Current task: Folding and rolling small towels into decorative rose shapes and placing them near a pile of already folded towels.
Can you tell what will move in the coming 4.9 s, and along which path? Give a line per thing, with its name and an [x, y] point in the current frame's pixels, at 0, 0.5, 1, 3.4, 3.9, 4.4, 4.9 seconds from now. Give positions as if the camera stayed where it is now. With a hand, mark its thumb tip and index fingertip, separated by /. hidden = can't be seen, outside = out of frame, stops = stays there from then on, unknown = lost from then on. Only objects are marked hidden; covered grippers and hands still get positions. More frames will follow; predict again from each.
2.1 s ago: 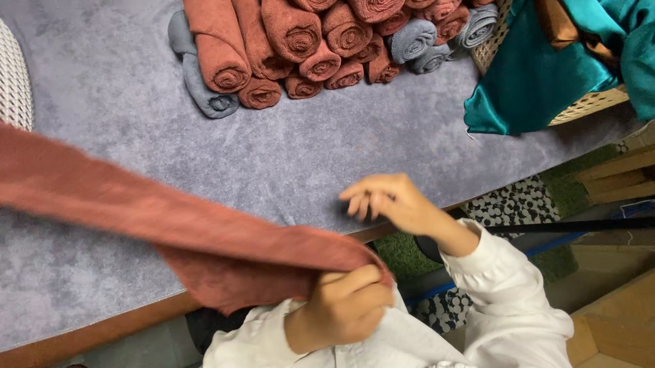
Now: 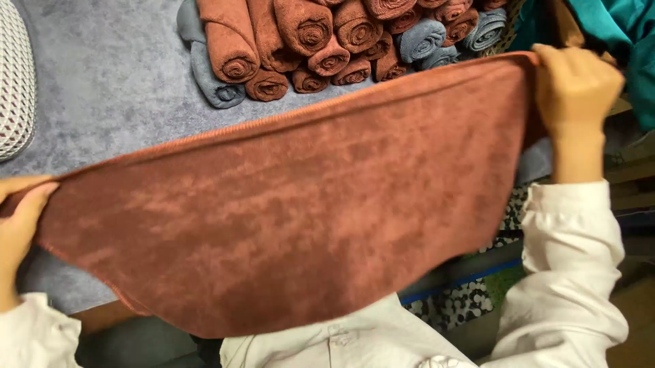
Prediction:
rust-red small towel: [302, 199] [290, 191] [292, 190] [308, 187] [310, 186] [314, 185] [311, 193]
left hand: [47, 185]/[55, 182] [99, 160]/[94, 161] [91, 161]/[78, 163] [92, 166]/[93, 169] stops
right hand: [538, 46]/[534, 46] [483, 67]/[484, 69] [476, 73]/[479, 74] [516, 344]/[484, 346] [254, 339]/[227, 332] [222, 333]/[195, 323] outside

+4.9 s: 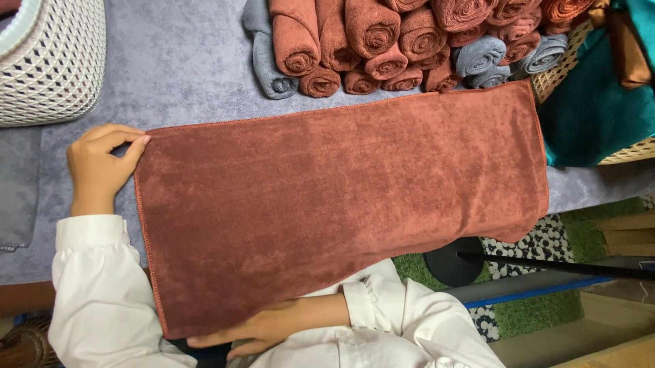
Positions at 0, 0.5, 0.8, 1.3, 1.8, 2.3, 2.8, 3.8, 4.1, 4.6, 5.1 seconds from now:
rust-red small towel: [343, 189] [336, 180] [337, 178] [353, 178] [352, 177] [351, 175] [357, 172] [367, 175] [368, 174] [363, 173] [362, 172]
left hand: [144, 133]/[144, 141] [143, 132]/[142, 140] [144, 133]/[144, 140] [132, 129]/[142, 138] [142, 134]/[141, 134] [141, 131]/[137, 132] [150, 125]/[150, 124] [328, 140]/[339, 109] [333, 152]/[350, 129] [298, 160]/[310, 134] [143, 130]/[125, 127]
right hand: [227, 357]/[192, 344] [237, 305]/[224, 300] [240, 271]/[236, 268] [334, 131]/[332, 127] [337, 115]/[335, 110] [338, 114]/[337, 107] [384, 197]/[384, 192] [394, 275]/[403, 271] [381, 274]/[374, 265] [377, 266]/[372, 262] [377, 266]/[382, 260]

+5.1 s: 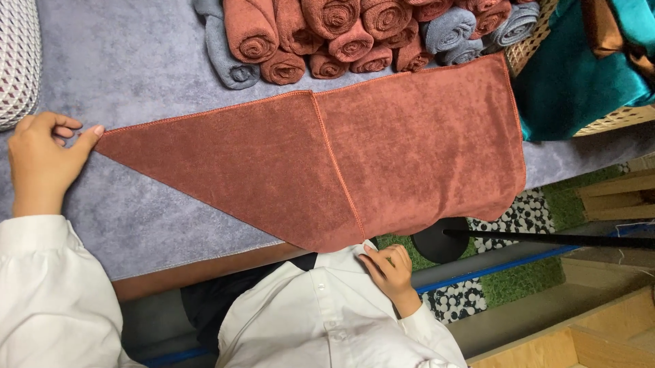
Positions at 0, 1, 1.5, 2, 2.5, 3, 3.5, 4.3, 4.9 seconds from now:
rust-red small towel: [340, 159] [331, 162] [309, 184] [297, 174] [303, 174] [306, 179] [307, 177] [296, 165] [302, 164]
right hand: [361, 254]/[365, 248] [365, 271]/[385, 276] [343, 310]/[342, 276] [384, 248]/[380, 238] [476, 221]/[473, 209] [512, 227]/[507, 217] [558, 150]/[554, 164] [480, 50]/[459, 70] [423, 99]/[428, 82]

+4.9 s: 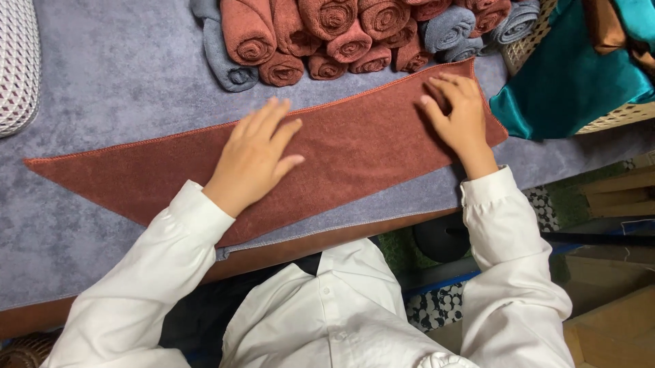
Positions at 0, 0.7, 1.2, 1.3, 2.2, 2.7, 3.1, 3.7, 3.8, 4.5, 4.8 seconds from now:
rust-red small towel: [302, 166] [294, 169] [292, 166] [294, 165] [295, 164] [292, 187] [291, 174] [273, 176] [270, 176] [229, 188] [236, 183]
left hand: [302, 159]/[299, 123] [262, 228]/[263, 186] [227, 242]/[229, 230] [217, 239]/[226, 234] [174, 234]/[180, 226] [112, 140]/[126, 145] [161, 144]/[151, 139] [52, 254]/[23, 241] [109, 211]/[88, 193] [406, 112]/[399, 103] [414, 124]/[433, 121]
right hand: [423, 99]/[429, 81] [416, 140]/[418, 100] [425, 186]/[421, 149] [446, 174]/[447, 137] [533, 134]/[525, 130] [508, 105]/[503, 105] [467, 115]/[474, 126] [475, 165]/[479, 162] [447, 164]/[447, 159] [403, 197]/[402, 184] [416, 184]/[435, 173]

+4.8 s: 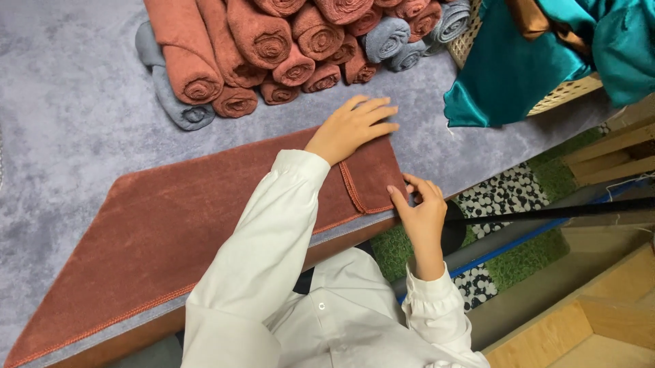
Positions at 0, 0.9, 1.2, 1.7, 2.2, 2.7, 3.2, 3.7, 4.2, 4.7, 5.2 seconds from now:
rust-red small towel: [210, 220] [207, 218] [207, 215] [201, 219] [193, 223] [189, 224] [184, 227] [173, 227] [183, 228] [175, 235] [184, 233]
left hand: [375, 133]/[391, 128] [353, 106]/[348, 119] [357, 117]/[364, 126] [349, 115]/[356, 121] [331, 129]/[328, 136] [332, 123]/[336, 132] [315, 138]/[317, 145] [320, 178]/[321, 147] [315, 205]/[305, 177] [311, 240]/[300, 225] [304, 240]/[305, 239]
right hand: [388, 189]/[404, 176] [388, 199]/[381, 187] [377, 195]/[390, 182] [378, 201]/[385, 189] [362, 210]/[362, 203] [359, 206]/[370, 189] [350, 217]/[343, 205] [358, 224]/[343, 210] [305, 192]/[282, 153] [252, 220]/[222, 176] [288, 195]/[256, 160]

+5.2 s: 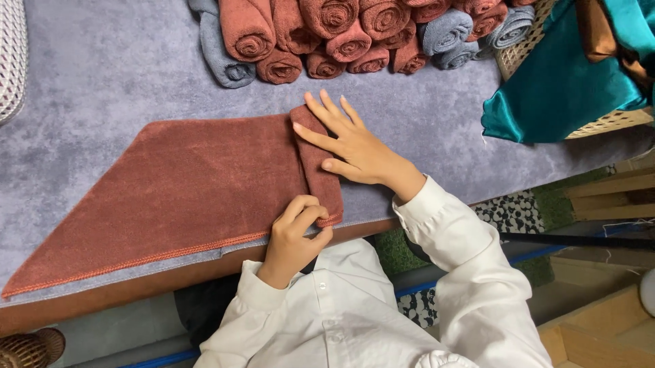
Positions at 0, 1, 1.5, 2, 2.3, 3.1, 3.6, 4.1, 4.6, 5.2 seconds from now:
rust-red small towel: [210, 189] [277, 193] [257, 197] [266, 195] [275, 193] [302, 189] [282, 194] [296, 189] [269, 194] [246, 205]
left hand: [324, 219]/[326, 218] [384, 231]/[385, 226] [358, 236]/[354, 225] [353, 222]/[355, 219] [362, 222]/[368, 221] [367, 241]/[367, 234] [354, 231]/[354, 220] [266, 223]/[243, 208] [144, 260]/[140, 261] [138, 271]/[138, 273]
right hand: [321, 170]/[293, 129] [371, 190]/[346, 151] [301, 204]/[291, 143] [366, 181]/[330, 125] [422, 182]/[399, 119] [352, 194]/[323, 152] [297, 203]/[287, 145] [347, 190]/[320, 155] [293, 201]/[270, 145] [219, 194]/[161, 156]

